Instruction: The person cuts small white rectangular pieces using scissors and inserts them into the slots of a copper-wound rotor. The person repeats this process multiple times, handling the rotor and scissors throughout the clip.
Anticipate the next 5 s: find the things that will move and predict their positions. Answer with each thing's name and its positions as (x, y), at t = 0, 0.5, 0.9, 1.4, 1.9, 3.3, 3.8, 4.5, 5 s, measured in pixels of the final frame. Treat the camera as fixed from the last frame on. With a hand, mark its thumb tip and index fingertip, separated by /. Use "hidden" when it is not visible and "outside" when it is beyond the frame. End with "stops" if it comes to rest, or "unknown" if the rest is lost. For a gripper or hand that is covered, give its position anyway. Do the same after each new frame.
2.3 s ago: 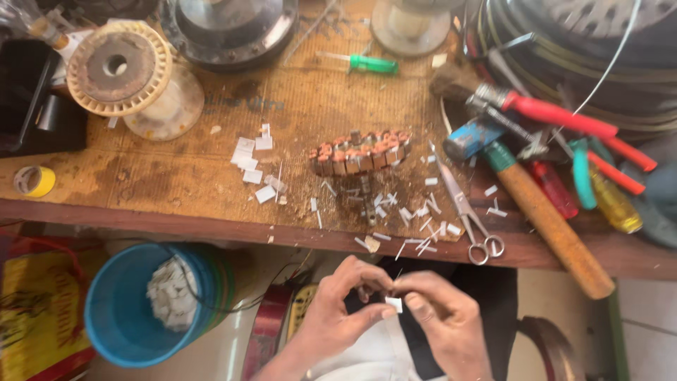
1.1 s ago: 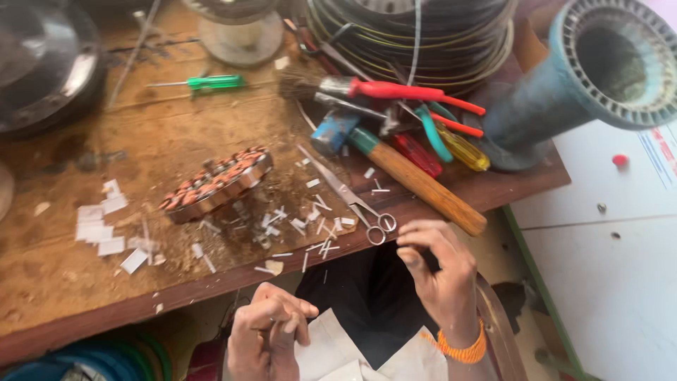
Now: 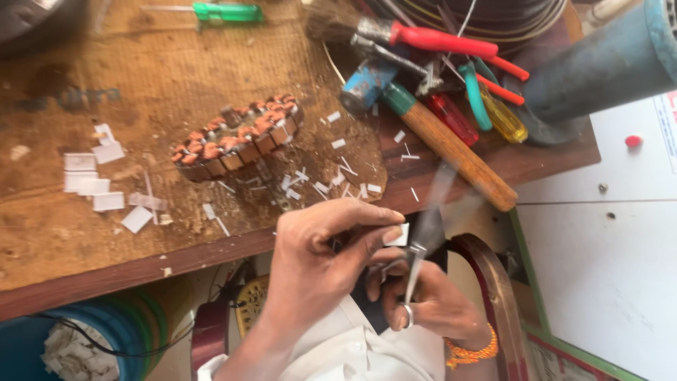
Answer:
steel scissors: (417, 251) (383, 268) (383, 268) (389, 271) (390, 273) (390, 258) (501, 220) (502, 255) (500, 229)
small white rectangular piece: (398, 235) (377, 228) (372, 227) (379, 233) (380, 234) (359, 215) (397, 241) (409, 237) (416, 236)
left hand: (388, 230)/(392, 216) (376, 213)/(373, 213) (372, 213)/(372, 212) (378, 219)/(375, 222) (377, 220)/(374, 224) (356, 203)/(358, 206) (395, 246)/(399, 225) (424, 258)/(421, 249) (406, 258)/(417, 243)
right hand: (389, 321)/(370, 262) (392, 344)/(350, 282) (403, 339)/(358, 287) (413, 343)/(356, 287) (416, 348)/(356, 287) (381, 328)/(378, 299) (419, 256)/(431, 217) (423, 259)/(446, 240) (417, 242)/(429, 224)

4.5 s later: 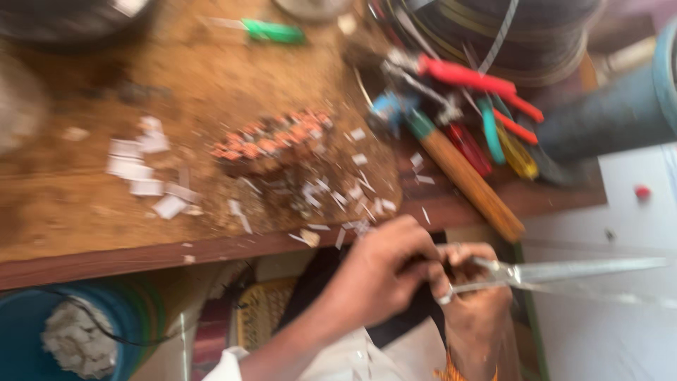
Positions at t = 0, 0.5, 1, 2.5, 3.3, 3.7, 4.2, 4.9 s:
steel scissors: (510, 274) (505, 249) (402, 265) (392, 275) (396, 277) (489, 246) (398, 280) (403, 293)
small white rectangular piece: (419, 250) (425, 249) (386, 230) (379, 230) (369, 224) (381, 208) (383, 206) (373, 221)
left hand: (434, 269)/(432, 259) (417, 267)/(429, 252) (381, 225)/(388, 215) (372, 222)/(375, 217) (361, 216)/(364, 221) (367, 209)/(367, 209) (369, 206)/(376, 197) (366, 219)/(366, 217)
right hand: (431, 273)/(455, 257) (425, 258)/(438, 241) (391, 342)/(371, 276) (393, 357)/(361, 290) (388, 351)/(387, 329) (434, 296)/(418, 240) (378, 346)/(368, 280) (398, 368)/(381, 321)

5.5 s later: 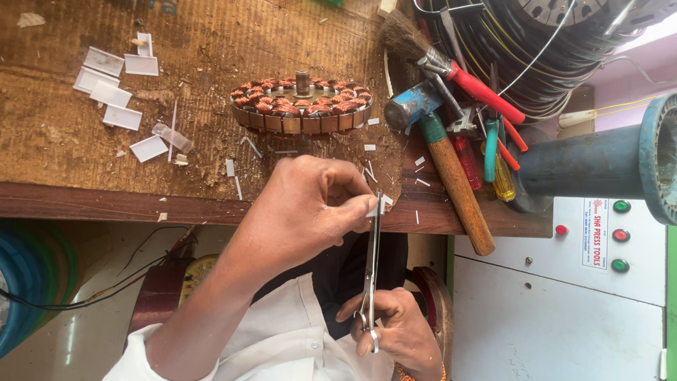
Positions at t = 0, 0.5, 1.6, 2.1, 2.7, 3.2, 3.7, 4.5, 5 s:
steel scissors: (369, 279) (395, 255) (414, 172) stops
small white rectangular piece: (376, 207) (382, 187) (394, 211) (415, 212) (405, 196) (423, 220) (415, 207) (417, 234) (416, 219)
left hand: (373, 202)/(372, 206) (382, 179)/(385, 174) (393, 216)/(393, 211) (408, 213)/(410, 207) (401, 208)/(411, 199) (411, 217)/(427, 207) (405, 214)/(417, 204) (423, 240)/(421, 230) (421, 222)/(426, 217)
right hand: (353, 353)/(346, 321) (376, 308)/(382, 261) (397, 215)/(403, 206) (416, 214)/(433, 217) (407, 205)/(408, 197) (425, 225)/(424, 209) (409, 208)/(423, 197) (405, 233)/(425, 230) (410, 221)/(412, 207)

